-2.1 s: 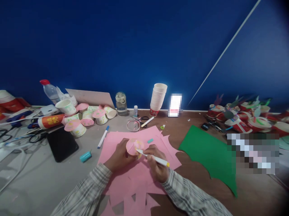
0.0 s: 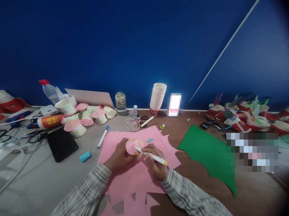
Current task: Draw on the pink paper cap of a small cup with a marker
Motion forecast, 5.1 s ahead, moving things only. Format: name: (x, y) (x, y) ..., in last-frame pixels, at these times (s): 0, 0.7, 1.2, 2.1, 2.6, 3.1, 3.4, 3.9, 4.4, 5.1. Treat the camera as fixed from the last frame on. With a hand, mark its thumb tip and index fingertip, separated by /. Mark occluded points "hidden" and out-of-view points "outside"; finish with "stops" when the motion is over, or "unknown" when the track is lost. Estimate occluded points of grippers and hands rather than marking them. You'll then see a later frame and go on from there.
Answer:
white marker with yellow end: (151, 155) (153, 154) (154, 153) (152, 153) (153, 152) (154, 151) (153, 150) (153, 150) (155, 149) (154, 154)
right hand: (147, 153)/(142, 151) (150, 151)/(144, 150) (150, 150)/(145, 149) (149, 150)/(144, 149) (149, 149)/(145, 148) (150, 149)/(145, 147) (150, 149)/(145, 147) (149, 148)/(145, 146) (152, 146)/(147, 145) (151, 151)/(146, 148)

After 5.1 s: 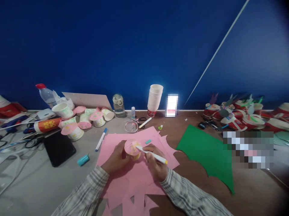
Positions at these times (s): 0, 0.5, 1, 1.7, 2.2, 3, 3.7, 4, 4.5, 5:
white marker with yellow end: (152, 155) (150, 157) (149, 156) (151, 156) (149, 156) (149, 157) (157, 147) (151, 153) (149, 157) (157, 145)
pink paper cap: (133, 147) (133, 147) (133, 147) (133, 147) (133, 147) (133, 147) (133, 146) (133, 147) (135, 150) (143, 145)
small white and yellow paper cup: (135, 157) (135, 157) (135, 157) (135, 157) (135, 157) (135, 157) (135, 157) (136, 158) (136, 164) hidden
left hand: (135, 155)/(134, 144) (136, 155)/(134, 143) (135, 155)/(134, 144) (135, 155)/(134, 144) (135, 155)/(134, 144) (135, 155)/(134, 144) (134, 156)/(134, 143) (134, 157)/(135, 145) (136, 162)/(137, 152) unknown
right hand: (149, 152)/(144, 150) (145, 155)/(141, 153) (145, 155)/(140, 152) (146, 154)/(141, 152) (145, 155)/(141, 152) (144, 155)/(140, 153) (155, 145)/(150, 138) (145, 152)/(143, 144) (143, 155)/(139, 150) (150, 145)/(150, 137)

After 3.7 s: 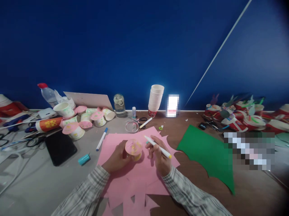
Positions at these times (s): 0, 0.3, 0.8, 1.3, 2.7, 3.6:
white marker with yellow end: (158, 147) (152, 153) (150, 157) (157, 145) (156, 135) (144, 138)
pink paper cap: (134, 146) (133, 147) (136, 150) (144, 145) (139, 140) (132, 139)
small white and yellow paper cup: (136, 157) (137, 158) (137, 164) hidden (130, 150) (130, 150)
left hand: (135, 156)/(135, 143) (135, 157)/(135, 145) (137, 162)/(137, 152) unknown
right hand: (155, 146)/(151, 138) (146, 152)/(143, 144) (144, 155)/(140, 150) (151, 145)/(150, 137) (147, 136)/(147, 127) (138, 141)/(137, 130)

